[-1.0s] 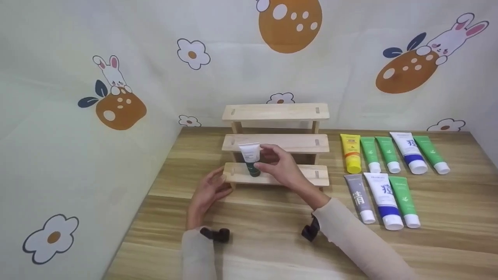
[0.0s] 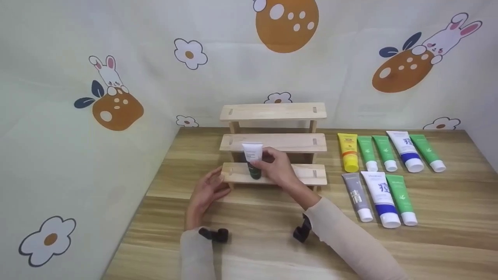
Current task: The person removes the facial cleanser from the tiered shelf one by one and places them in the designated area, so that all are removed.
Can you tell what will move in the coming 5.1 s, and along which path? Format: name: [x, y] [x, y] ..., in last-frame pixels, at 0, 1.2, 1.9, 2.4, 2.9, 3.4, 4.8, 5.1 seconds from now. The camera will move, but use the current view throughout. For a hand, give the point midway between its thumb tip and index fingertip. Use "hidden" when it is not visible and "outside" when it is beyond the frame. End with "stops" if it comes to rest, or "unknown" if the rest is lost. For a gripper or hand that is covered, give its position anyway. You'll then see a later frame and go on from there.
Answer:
white and dark green cleanser tube: [254, 160] [303, 160] [356, 163] [383, 168] [401, 167] [425, 174] [423, 194] [422, 194]
right hand: [251, 160] [299, 160] [356, 156] [385, 153] [402, 149] [426, 158] [423, 178] [422, 182]

